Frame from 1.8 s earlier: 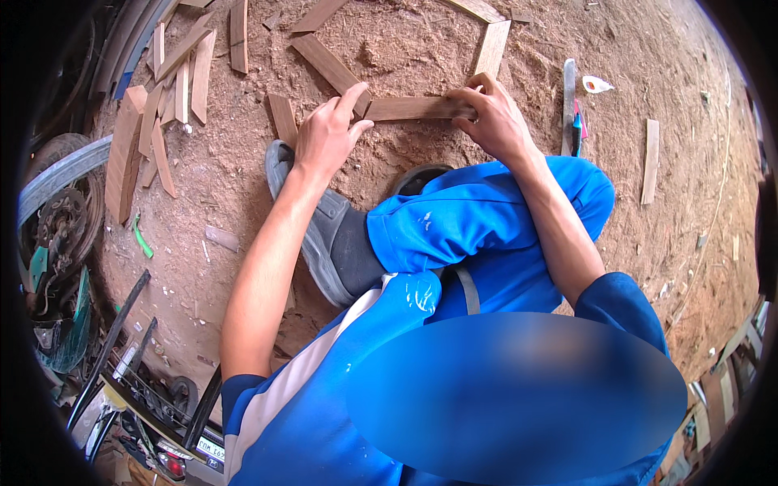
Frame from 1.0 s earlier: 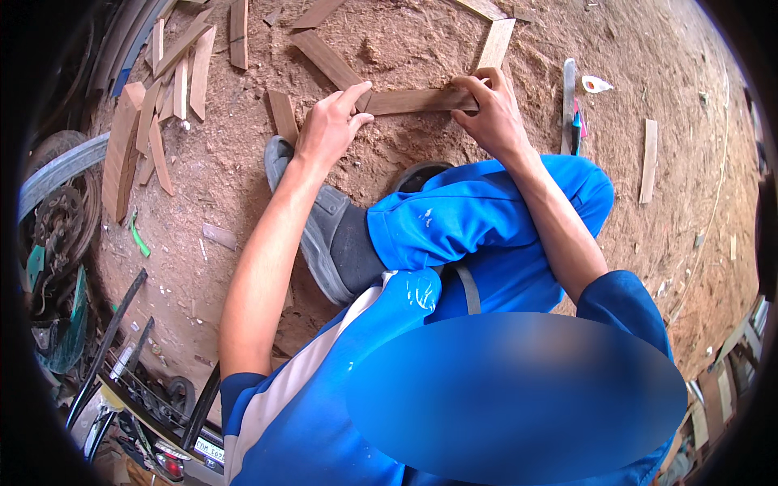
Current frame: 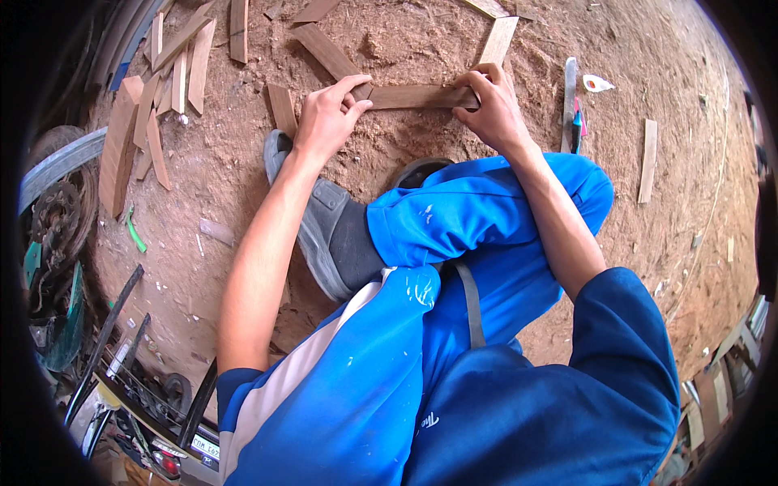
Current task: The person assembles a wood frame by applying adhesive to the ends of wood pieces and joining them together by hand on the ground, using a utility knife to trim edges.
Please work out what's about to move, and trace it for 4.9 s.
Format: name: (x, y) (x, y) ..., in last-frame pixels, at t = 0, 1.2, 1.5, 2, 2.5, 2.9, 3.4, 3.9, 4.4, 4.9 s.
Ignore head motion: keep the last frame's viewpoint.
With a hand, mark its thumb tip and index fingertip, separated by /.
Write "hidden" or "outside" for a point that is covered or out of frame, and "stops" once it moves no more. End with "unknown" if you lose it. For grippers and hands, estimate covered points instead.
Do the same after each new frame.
dark brown mitered wood strip: (421, 97) (414, 87) (427, 64) (394, 97) (389, 128) (385, 112) (415, 93) (407, 94) stops
brown mitered wood strip: (329, 56) (325, 56) (328, 55) (300, 60) (298, 56) (306, 57) (310, 62) (321, 55) (325, 47) (328, 50)
left hand: (371, 105)/(369, 77) (357, 75)/(326, 75) (353, 73)/(312, 69) (306, 70)/(299, 67) (307, 69)/(306, 67) (314, 71)/(311, 70) (332, 77)/(320, 78) (340, 75)/(325, 71) (355, 88)/(321, 62) (357, 91)/(348, 79)
right hand: (460, 110)/(459, 83) (462, 101)/(457, 78) (469, 92)/(467, 72) (442, 114)/(436, 94) (430, 135)/(422, 115) (427, 129)/(419, 110) (452, 108)/(448, 79) (447, 106)/(445, 79) (452, 102)/(449, 75) (455, 101)/(449, 77)

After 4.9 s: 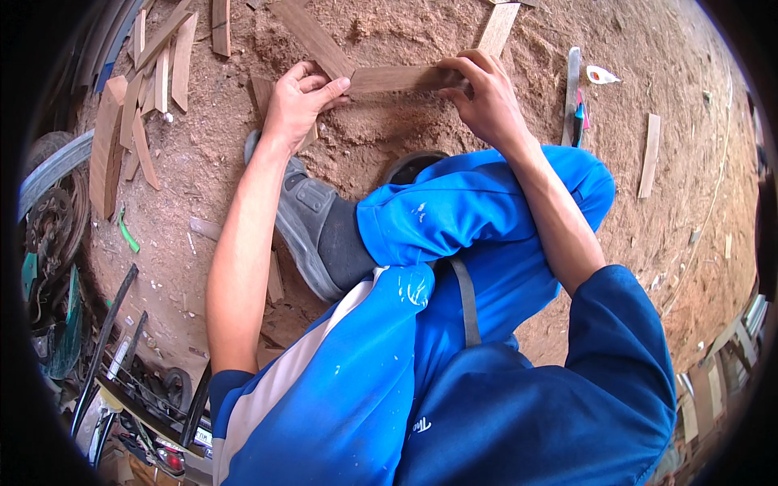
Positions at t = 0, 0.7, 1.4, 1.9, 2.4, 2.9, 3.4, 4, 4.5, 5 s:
left hand: (346, 81)/(336, 68) (351, 85)/(338, 73) (350, 86)/(338, 76) (348, 85)/(328, 71) (349, 92)/(322, 71) (351, 92)/(339, 90) (353, 93)/(348, 98) (355, 96)/(343, 102) (357, 89)/(347, 85) (354, 93)/(356, 79)

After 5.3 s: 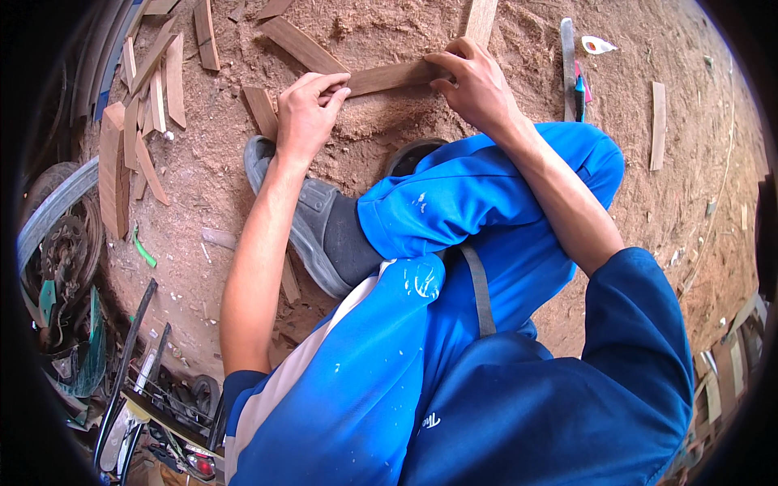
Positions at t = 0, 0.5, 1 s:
right hand: (439, 82)/(431, 57) (471, 55)/(470, 44) (475, 57)/(482, 47)

